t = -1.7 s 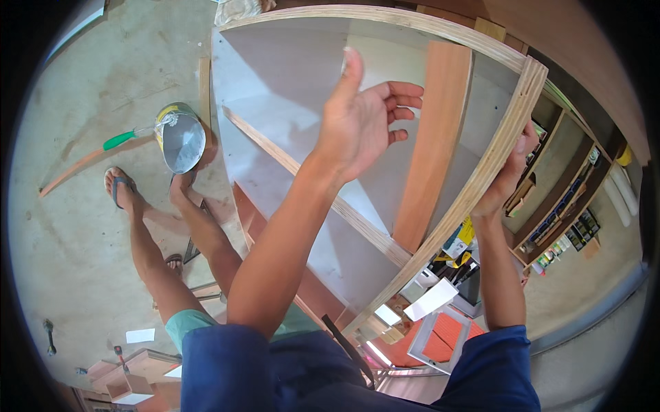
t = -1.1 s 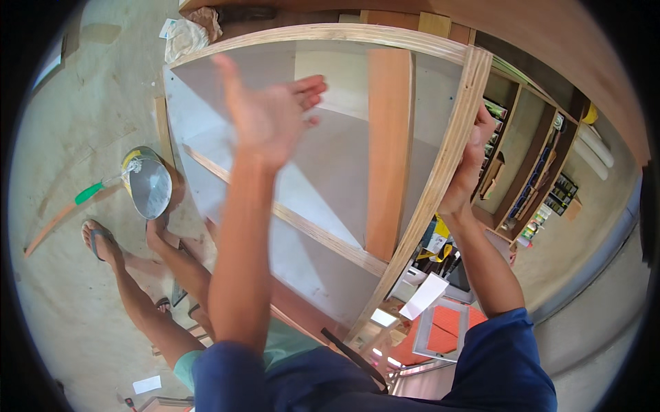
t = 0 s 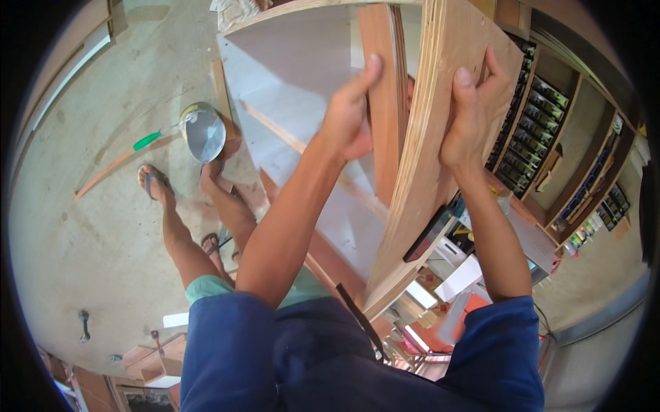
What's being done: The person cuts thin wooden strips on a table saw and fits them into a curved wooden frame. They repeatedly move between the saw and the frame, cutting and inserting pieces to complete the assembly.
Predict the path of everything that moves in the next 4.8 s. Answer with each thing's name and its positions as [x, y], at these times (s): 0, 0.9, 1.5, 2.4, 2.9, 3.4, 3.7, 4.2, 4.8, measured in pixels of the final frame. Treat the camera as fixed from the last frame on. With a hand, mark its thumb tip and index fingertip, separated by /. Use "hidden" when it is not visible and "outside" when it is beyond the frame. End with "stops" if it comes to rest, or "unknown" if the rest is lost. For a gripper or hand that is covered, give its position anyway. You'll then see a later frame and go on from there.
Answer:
short wooden strip: [386, 103] [370, 127] [391, 107] [374, 79] [318, 92] hidden hidden hidden hidden
left hand: [364, 49]/[413, 79] [391, 50]/[420, 83] [379, 51]/[404, 75] [371, 53]/[386, 54] [299, 57]/[322, 82] unknown
right hand: [452, 71]/[487, 52] [492, 69]/[468, 32] [464, 87]/[499, 60] [433, 77]/[483, 54] [436, 81]/[480, 55] [428, 53]/[455, 34] [370, 46]/[422, 28] unknown

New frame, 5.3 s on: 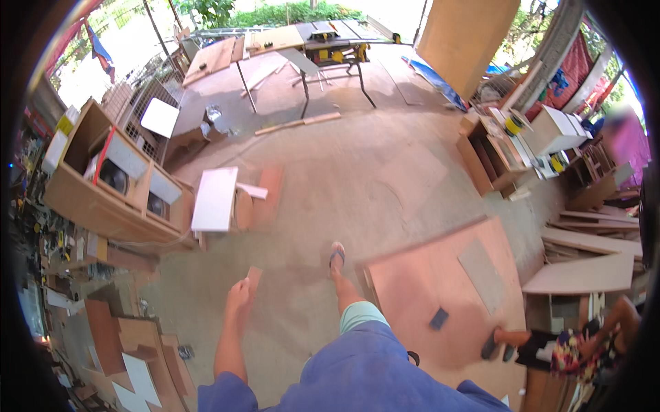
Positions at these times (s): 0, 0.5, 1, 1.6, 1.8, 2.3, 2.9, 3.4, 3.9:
short wooden strip: [251, 288] [245, 165] [293, 36] [324, 35] [327, 37] [328, 38] [324, 32] stops
left hand: [248, 279]/[252, 288] [248, 153]/[244, 159] [293, 34]/[291, 34] [328, 34]/[326, 35] [328, 36]/[329, 36] [330, 37]/[329, 38] [328, 34]/[327, 32] stops
right hand: [403, 360]/[405, 363] [390, 138]/[393, 140] [341, 65]/[343, 67] [318, 38]/[329, 34] [319, 40]/[326, 37] [322, 41]/[326, 38] [319, 37]/[323, 35] stops

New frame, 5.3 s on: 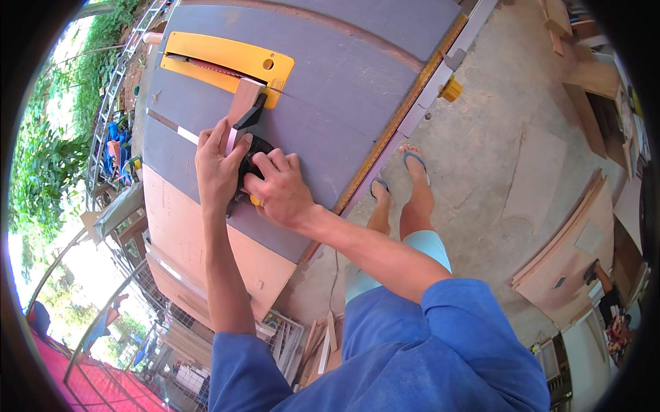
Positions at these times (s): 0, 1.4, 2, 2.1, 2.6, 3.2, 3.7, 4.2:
short wooden strip: [229, 127] [225, 126] [229, 128] [229, 129] [232, 130] [221, 127] [240, 144] [242, 145]
black miter gauge with yellow knob: [251, 162] [246, 159] [250, 160] [251, 161] [252, 161] [242, 155] [269, 181] [274, 178]
left hand: [247, 136]/[228, 120] [242, 132]/[224, 117] [246, 136]/[228, 120] [246, 136]/[229, 120] [249, 137]/[232, 123] [239, 132]/[222, 117] [263, 147]/[244, 129] [279, 151]/[242, 143]
right hand: [256, 191]/[255, 189] [248, 183]/[249, 181] [253, 187]/[253, 186] [252, 187]/[254, 187] [260, 189]/[258, 187] [248, 181]/[248, 177] [328, 227]/[329, 215] [318, 190]/[305, 187]

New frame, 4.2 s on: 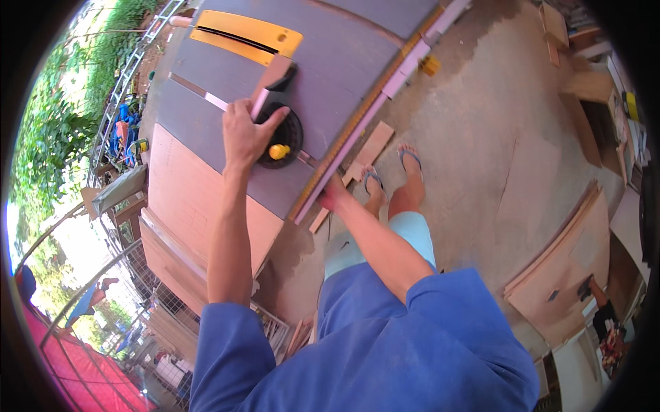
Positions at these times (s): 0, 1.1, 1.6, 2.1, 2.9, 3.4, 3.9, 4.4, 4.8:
short wooden strip: [253, 101] [256, 100] [256, 101] [258, 99] [242, 93] [223, 83] [247, 96] [254, 103] [256, 99]
black miter gauge with yellow knob: [275, 134] [278, 133] [278, 132] [278, 130] [260, 117] [241, 105] [268, 121] [276, 130] [277, 127]
left hand: [283, 108]/[252, 102] [275, 100]/[255, 107] [276, 98]/[256, 105] [279, 100]/[258, 106] [258, 92]/[240, 98] [238, 80]/[223, 88] [264, 94]/[245, 99] [273, 104]/[253, 105] [272, 104]/[253, 105]
right hand: [314, 161]/[302, 159] [320, 153]/[307, 153] [318, 163]/[310, 163] [278, 162]/[280, 146] [262, 133]/[259, 131] [242, 120]/[236, 115] [270, 136]/[265, 133] [276, 144]/[275, 144] [277, 145]/[275, 145]

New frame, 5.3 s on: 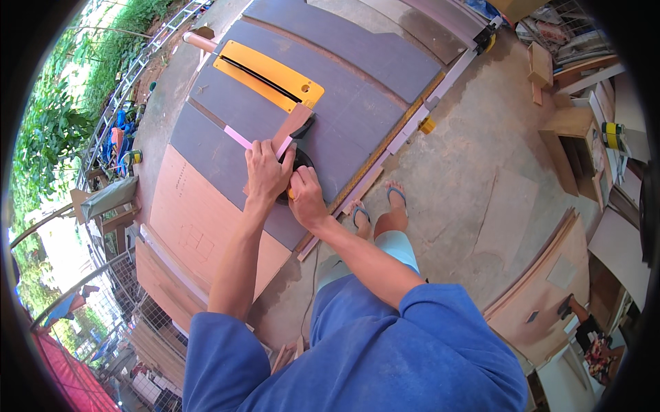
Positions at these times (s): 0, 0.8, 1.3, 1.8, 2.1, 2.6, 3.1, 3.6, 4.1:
short wooden strip: [276, 142] [265, 132] [261, 129] [255, 123] [246, 115] [258, 127] [268, 136] [268, 136] [260, 129]
black miter gauge with yellow knob: [294, 170] [281, 159] [276, 156] [270, 149] [259, 140] [274, 153] [286, 163] [285, 162] [275, 156]
left hand: [291, 147]/[274, 147] [277, 139]/[262, 139] [273, 136]/[258, 137] [266, 129]/[252, 131] [257, 121]/[244, 125] [270, 130]/[256, 132] [281, 140]/[267, 137] [283, 141]/[267, 142] [273, 137]/[258, 139]
right hand: [293, 185]/[291, 184] [278, 173]/[278, 175] [274, 171]/[273, 171] [267, 165]/[265, 164] [257, 157]/[255, 157] [273, 167]/[272, 167] [284, 176]/[283, 178] [282, 175]/[282, 177] [273, 170]/[273, 173]

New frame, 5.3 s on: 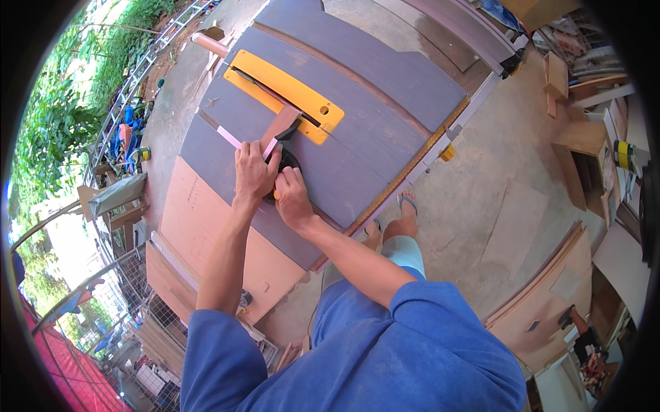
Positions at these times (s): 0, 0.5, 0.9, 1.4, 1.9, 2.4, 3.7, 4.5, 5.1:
short wooden strip: [265, 141] [254, 128] [254, 132] [258, 139] [259, 138] [259, 137] [221, 191] [538, 370] [519, 407]
black miter gauge with yellow knob: [282, 168] [269, 154] [270, 160] [275, 166] [277, 164] [276, 162] [268, 203] hidden hidden
left hand: [278, 149]/[263, 150] [267, 132]/[254, 134] [267, 135]/[252, 138] [279, 136]/[262, 137] [274, 138]/[256, 141] [274, 138]/[255, 141] [221, 203]/[222, 190] [539, 374]/[543, 366] [521, 407]/[523, 405]
right hand: [277, 183]/[277, 186] [267, 168]/[264, 167] [346, 239]/[350, 234] [351, 200]/[339, 198] [341, 202]/[327, 200] [343, 201]/[329, 199] [454, 328]/[451, 328] [477, 407]/[478, 402] [449, 403]/[446, 401]

